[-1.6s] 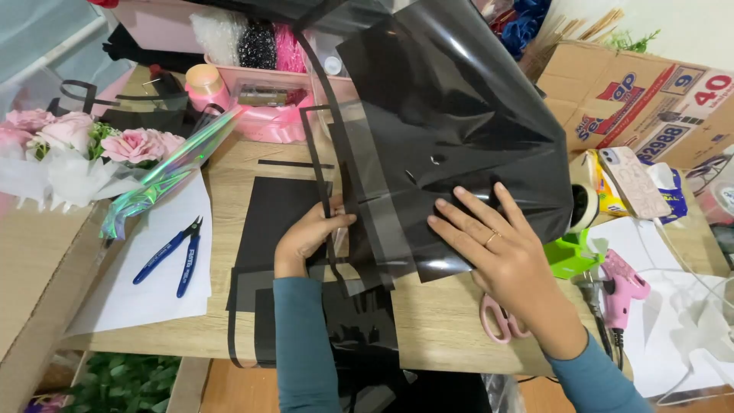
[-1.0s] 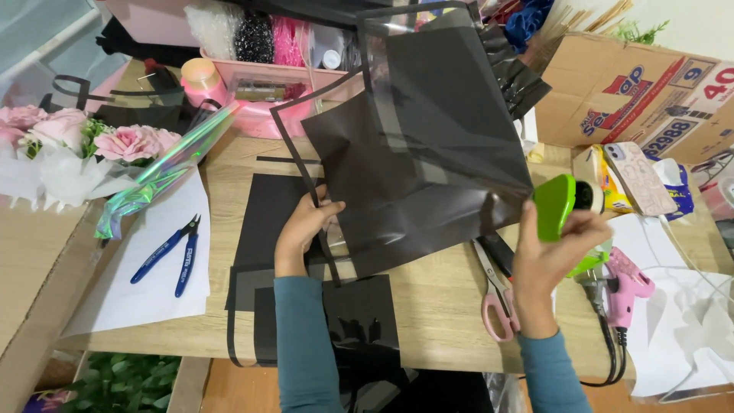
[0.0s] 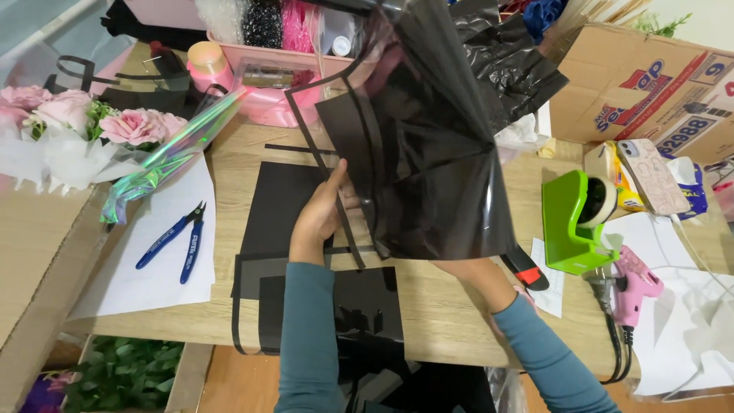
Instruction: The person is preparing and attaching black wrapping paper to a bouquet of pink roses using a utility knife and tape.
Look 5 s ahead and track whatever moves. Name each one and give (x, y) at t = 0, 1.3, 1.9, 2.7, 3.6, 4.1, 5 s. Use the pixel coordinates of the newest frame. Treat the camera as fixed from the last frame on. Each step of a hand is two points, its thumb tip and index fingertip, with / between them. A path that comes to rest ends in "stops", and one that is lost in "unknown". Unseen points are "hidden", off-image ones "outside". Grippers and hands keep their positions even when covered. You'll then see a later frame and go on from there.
large glossy black wrapping sheet: (419, 155) (375, 197) (397, 218) (490, 49) outside (445, 21) hidden
black wrapping sheet with clear border: (350, 315) (350, 315) (350, 315) (350, 315) (350, 315) (350, 315) (421, 279)
left hand: (347, 155)/(356, 174) (286, 156)/(326, 150) (358, 167)/(334, 158) (278, 155)/(289, 143) (286, 159)/(293, 146) (291, 161)/(296, 148) (252, 412)/(252, 383)
right hand: (424, 254)/(422, 234) (414, 316)/(393, 276) (425, 233)/(442, 199) (534, 77)/(569, 1) outside (359, 288)/(367, 239) (522, 227)/(527, 216)

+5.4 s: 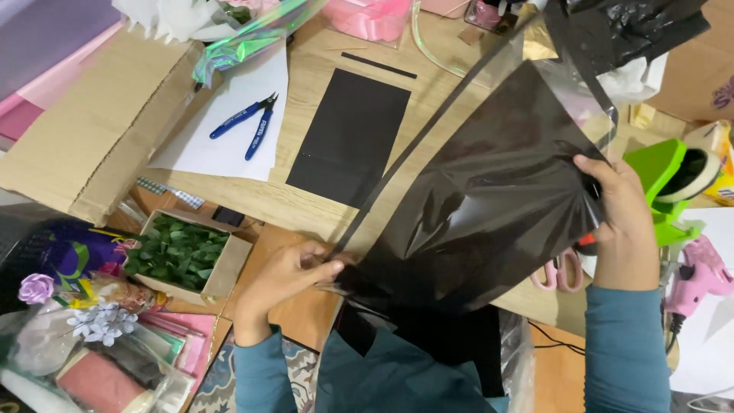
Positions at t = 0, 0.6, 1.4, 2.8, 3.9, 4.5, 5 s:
black wrapping sheet with clear border: (476, 195) (427, 192) (473, 242) (430, 212) (430, 212) (429, 201) (415, 198)
left hand: (341, 266)/(334, 271) (361, 205)/(364, 207) (342, 168)/(341, 182) (350, 236)/(361, 248) (345, 225)/(350, 246) (340, 196)/(322, 176) (485, 198)/(469, 165)
right hand: (576, 160)/(574, 149) (498, 226)/(491, 224) (593, 261)/(605, 227) (404, 271)/(402, 240) (402, 269)/(402, 242) (421, 262)/(419, 242) (423, 263)/(426, 247)

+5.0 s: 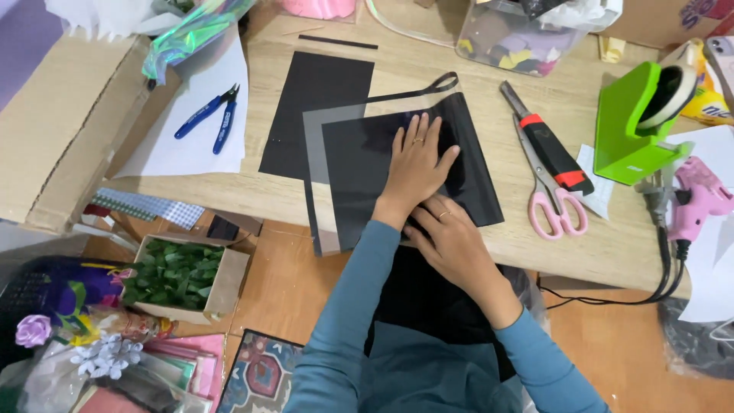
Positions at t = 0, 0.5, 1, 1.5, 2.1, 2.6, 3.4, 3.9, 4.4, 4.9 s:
black and red utility knife: (546, 142) (535, 131) (579, 186) (561, 263) (513, 288) (524, 303) (513, 272) (525, 295) (504, 267) (508, 270)
left hand: (458, 151)/(439, 122) (458, 150)/(442, 122) (462, 157)/(449, 121) (463, 156)/(450, 121) (465, 157)/(450, 121) (464, 157)/(449, 122) (467, 160)/(451, 122) (466, 156)/(453, 115) stops
right hand: (405, 226)/(405, 210) (521, 141)/(547, 109) (562, 194)/(572, 157) (548, 248)/(562, 223) (485, 277)/(502, 251) (498, 289)/(505, 262) (488, 251)/(508, 216) (502, 272)/(519, 241) (482, 243)/(503, 197) (487, 246)/(509, 206)

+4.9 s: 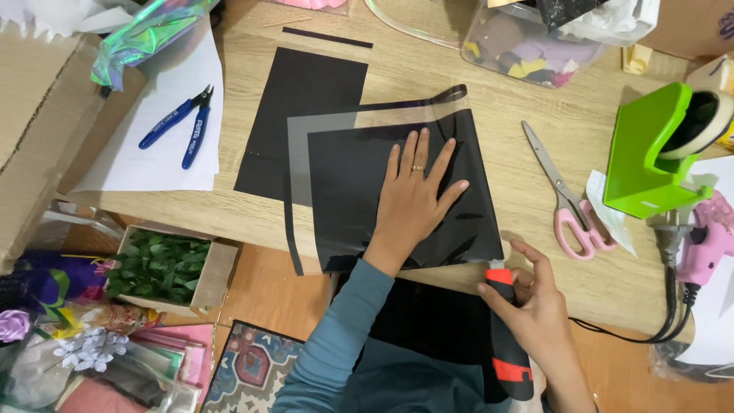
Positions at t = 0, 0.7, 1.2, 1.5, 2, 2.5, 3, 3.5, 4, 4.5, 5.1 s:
black wrapping sheet with clear border: (388, 189) (388, 189) (388, 189) (388, 189) (388, 191) (390, 184) (420, 184) (400, 186) (390, 187) (388, 188) (394, 185)
black and red utility knife: (503, 312) (588, 321) (524, 176) (528, 182) stops
left hand: (466, 186)/(452, 139) (448, 178)/(444, 139) (448, 195)/(434, 140) (447, 198)/(433, 139) (442, 205)/(432, 140) (448, 200)/(436, 139) (480, 188)/(463, 133) (409, 142)/(422, 120) (369, 153)/(362, 127) (372, 197)/(358, 162) (412, 206)/(400, 165)
right hand: (483, 287)/(509, 243) (566, 310)/(584, 287) (509, 169)/(527, 143) (487, 223)/(507, 199) (461, 263)/(474, 242) (474, 242)/(484, 241) (510, 237)/(517, 243) (457, 242)/(471, 213) (444, 243)/(413, 223) (451, 245)/(414, 232) (466, 246)/(430, 226)

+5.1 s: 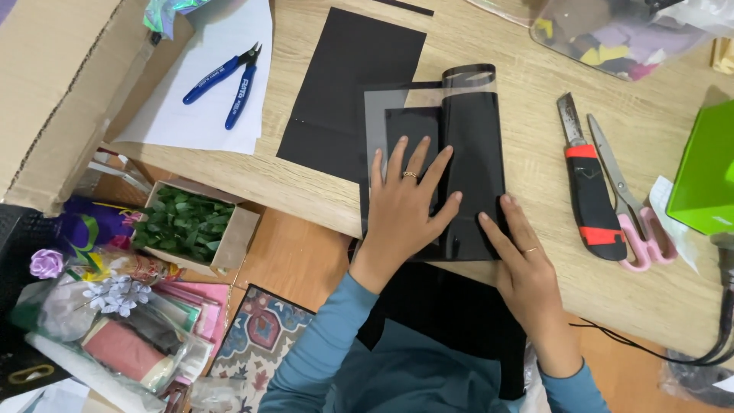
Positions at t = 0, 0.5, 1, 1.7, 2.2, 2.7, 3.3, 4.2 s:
left hand: (459, 193)/(452, 149) (466, 200)/(450, 146) (467, 200)/(440, 141) (451, 188)/(450, 153) (453, 191)/(452, 153) (444, 195)/(448, 159) (454, 201)/(459, 159) (458, 196)/(459, 158)
right hand: (510, 243)/(475, 217) (517, 251)/(482, 215) (519, 255)/(484, 215) (510, 243)/(468, 217) (506, 242)/(464, 222) (510, 245)/(467, 221) (500, 252)/(476, 245) (475, 220)/(474, 218)

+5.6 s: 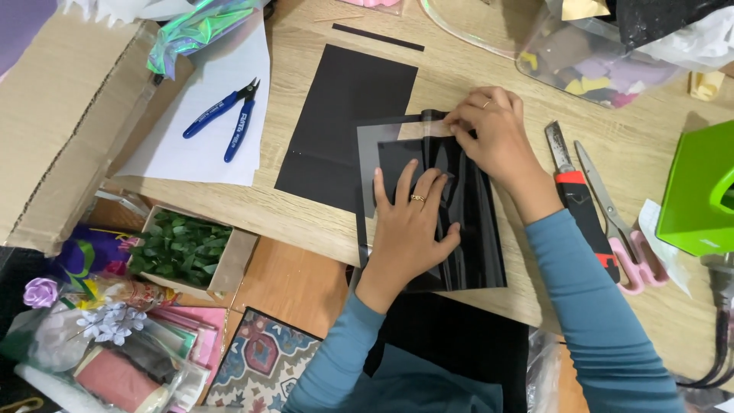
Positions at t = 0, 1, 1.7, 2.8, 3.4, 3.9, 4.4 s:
black and red utility knife: (578, 206) (578, 206) (591, 217) (508, 348) (508, 327) stops
left hand: (453, 226)/(444, 179) (453, 226)/(450, 183) (458, 222)/(454, 184) (466, 239)/(452, 184) (480, 263)/(452, 181) stops
right hand: (452, 131)/(449, 126) (462, 179)/(444, 160) (573, 233)/(608, 187) (493, 362)/(515, 320) (489, 336)/(516, 305) (493, 335)/(519, 304) (495, 333)/(520, 302)

